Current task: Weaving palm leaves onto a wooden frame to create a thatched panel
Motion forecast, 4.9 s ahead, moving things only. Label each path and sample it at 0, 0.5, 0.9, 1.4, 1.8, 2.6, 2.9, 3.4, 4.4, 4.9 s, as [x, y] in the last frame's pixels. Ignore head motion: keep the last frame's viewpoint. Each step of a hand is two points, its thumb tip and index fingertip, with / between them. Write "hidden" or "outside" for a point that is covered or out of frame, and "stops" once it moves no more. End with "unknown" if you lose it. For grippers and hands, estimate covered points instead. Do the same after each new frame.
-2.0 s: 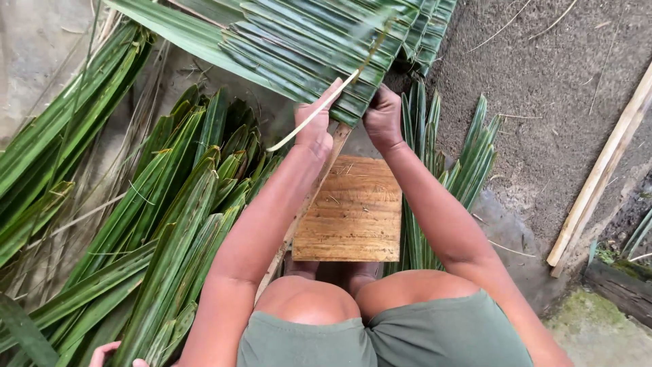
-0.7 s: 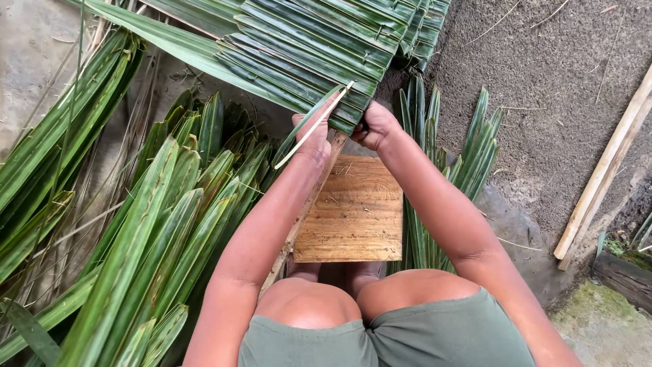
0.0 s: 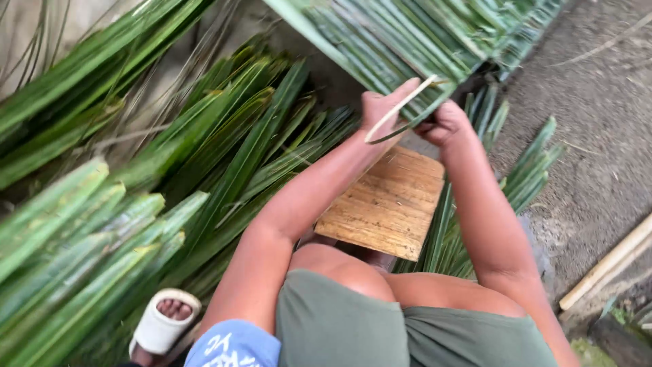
thatched palm leaf panel on a wooden slat: [392, 36] [411, 32] [411, 25] [391, 24] [405, 13] [410, 5] outside [413, 6] [421, 12] [419, 19]
thin stitching strip: [371, 140] [389, 132] [388, 117] [418, 75] [526, 171] [447, 92] [433, 94] [444, 81] [496, 53] [505, 54]
left hand: [415, 80]/[405, 88] [435, 61]/[416, 82] [420, 62]/[417, 80] [408, 69]/[404, 88] [414, 71]/[406, 82] [402, 57]/[376, 77] [400, 60]/[377, 79] [405, 63]/[396, 77] [417, 79]/[400, 87] [423, 72]/[406, 78]
right hand: [432, 84]/[438, 92] [433, 84]/[442, 92] [418, 88]/[423, 82] [405, 120]/[404, 118] [524, 254]/[510, 264] [393, 28]/[402, 28] [395, 30]/[400, 33] [414, 45]/[422, 14] [409, 119]/[404, 140] [396, 119]/[395, 157]

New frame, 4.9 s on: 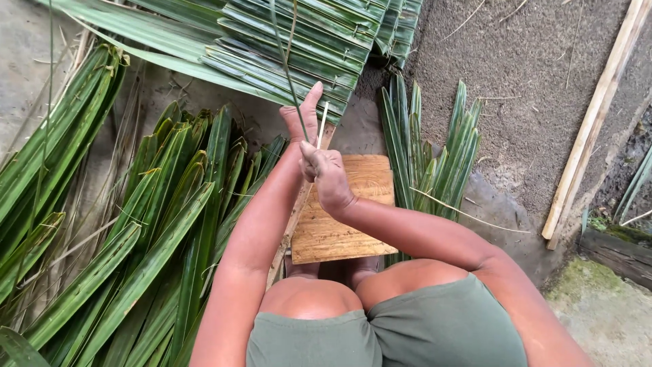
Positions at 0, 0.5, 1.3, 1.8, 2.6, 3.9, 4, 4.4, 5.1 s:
thatched palm leaf panel on a wooden slat: [295, 46] outside stops
thin stitching strip: [293, 92] [275, 106] [345, 114] stops
long green palm leaves: hidden hidden hidden [443, 219] [567, 268] [586, 256] [586, 261] [586, 262] [531, 231]
left hand: [322, 86]/[313, 96] [319, 121]/[321, 125] [303, 159]/[302, 155] [348, 208]/[352, 196] [627, 326]/[600, 266] [610, 275]/[569, 257] [613, 277]/[572, 258] [615, 276]/[572, 254] [558, 250]/[509, 232]
right hand: [305, 141]/[317, 174] [350, 139]/[349, 123] [451, 213]/[455, 206] [445, 204]/[464, 201] [564, 258]/[579, 253] [574, 248]/[589, 244] [578, 253]/[587, 246] [577, 256]/[584, 251] [517, 224]/[540, 214]

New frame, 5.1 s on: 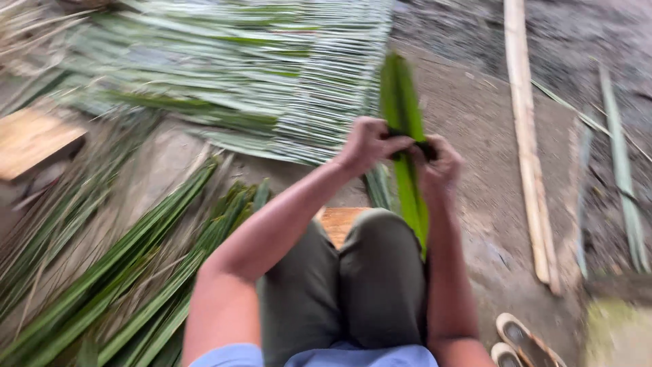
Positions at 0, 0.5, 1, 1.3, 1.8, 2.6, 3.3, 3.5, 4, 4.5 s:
long green palm leaves: [407, 148] [373, 134] [311, 174] [316, 168] stops
left hand: [416, 146]/[397, 151] [359, 127]/[352, 136] [286, 169]/[283, 178] [288, 161]/[285, 169] [288, 161]/[287, 165] [309, 158]/[307, 164] [308, 157]/[307, 163] [312, 153]/[309, 158] [312, 156]/[310, 162] [313, 157]/[310, 163]
right hand: [401, 148]/[413, 143] [392, 161]/[391, 152] [321, 176]/[325, 175] [322, 168]/[325, 166] [318, 161]/[324, 160] [322, 162]/[326, 162] [319, 163]/[325, 164] [320, 164]/[326, 164] [320, 165]/[327, 165] [324, 146]/[325, 142]

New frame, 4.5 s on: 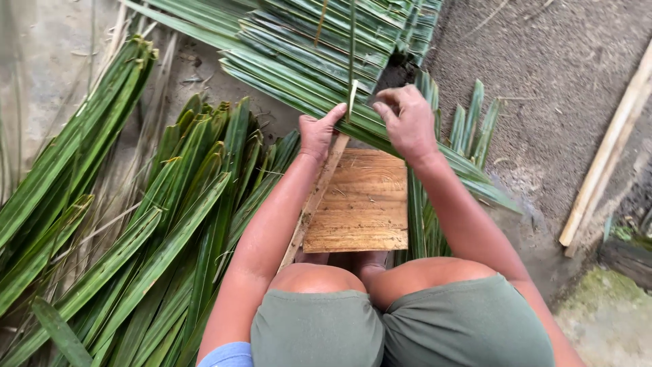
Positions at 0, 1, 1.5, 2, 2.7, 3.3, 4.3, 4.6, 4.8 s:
thatched palm leaf panel on a wooden slat: [321, 36] [321, 36] [329, 4] outside [312, 46] [318, 47] stops
long green palm leaves: [346, 117] [347, 119] [333, 119] [305, 110] [293, 100] [293, 95] stops
left hand: [345, 108]/[337, 112] [344, 108]/[335, 109] [341, 111]/[330, 127] [294, 69]/[264, 88] [329, 105]/[323, 119] [340, 100]/[326, 98] [337, 102]/[323, 100] [339, 102]/[326, 100] [339, 102]/[328, 103]
right hand: [375, 106]/[376, 98] [352, 121]/[359, 117] [345, 114]/[348, 118] [353, 116]/[355, 115] [345, 113]/[346, 114] [352, 90]/[349, 88] [349, 100]/[342, 102] [350, 98]/[343, 99] [365, 95]/[361, 96]

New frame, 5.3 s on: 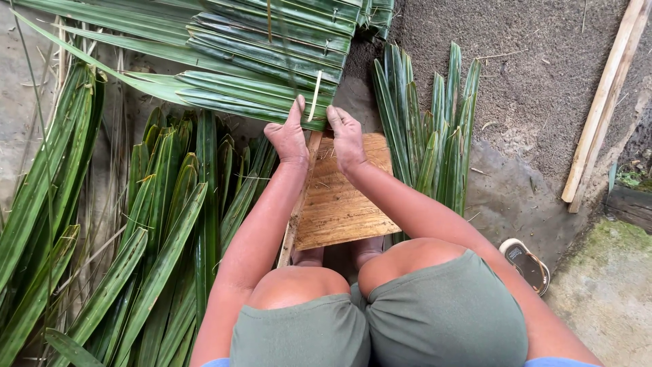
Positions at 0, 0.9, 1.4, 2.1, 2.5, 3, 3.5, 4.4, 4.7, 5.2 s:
thatched palm leaf panel on a wooden slat: [272, 48] [271, 48] [271, 51] [270, 57] [268, 56] [267, 58] [273, 58] [262, 44] [260, 46] [256, 49]
long green palm leaves: [255, 101] [258, 94] [258, 93] [259, 92] [257, 96] [253, 94] [262, 91] [248, 92] [247, 88] [243, 92]
left hand: [304, 99]/[295, 102] [301, 88]/[297, 100] [300, 90]/[296, 98] [304, 89]/[299, 98] [297, 95]/[296, 114] [305, 95]/[293, 101] [306, 95]/[294, 99] [301, 88]/[291, 92] [302, 87]/[291, 90] [295, 88]/[287, 102]
right hand: [325, 104]/[316, 106] [327, 101]/[323, 108] [329, 100]/[322, 108] [336, 97]/[330, 108] [315, 130]/[321, 121] [317, 126]/[323, 115] [331, 86]/[328, 93] [312, 83]/[315, 84] [303, 89]/[312, 88] [342, 42]/[344, 40]

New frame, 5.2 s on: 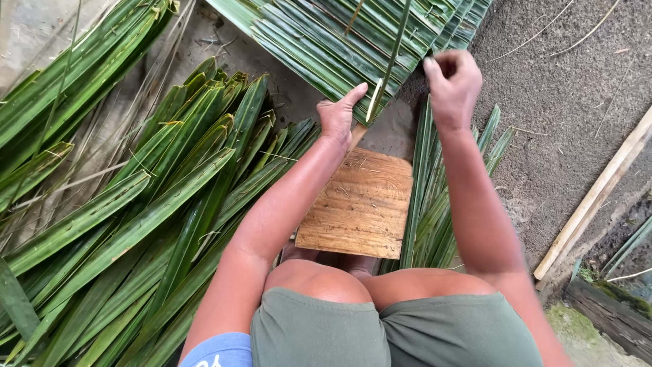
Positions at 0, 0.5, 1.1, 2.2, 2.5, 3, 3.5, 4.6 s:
thatched palm leaf panel on a wooden slat: [341, 39] [334, 42] [337, 45] [339, 43] [338, 44] [341, 47] [354, 45] [355, 49]
thin stitching strip: [393, 56] [399, 51] [455, 86] [370, 184] [351, 161] [344, 106] [303, 156] [309, 157]
long green palm leaves: [311, 73] [310, 69] [310, 73] [313, 69] [312, 70] [313, 76] [322, 75] [325, 79]
left hand: [363, 88]/[346, 98] [363, 86]/[354, 90] [358, 88]/[352, 95] [361, 81]/[357, 91] [361, 82]/[358, 89] [360, 91]/[347, 103] [388, 83]/[360, 93] [384, 95]/[366, 105]
right hand: [430, 62]/[433, 62] [352, 21]/[349, 18] [398, 28]/[402, 28] [380, 86]/[385, 82] [377, 87]/[379, 82] [412, 98]/[409, 92] [376, 119]/[379, 120] [375, 109]/[376, 114]

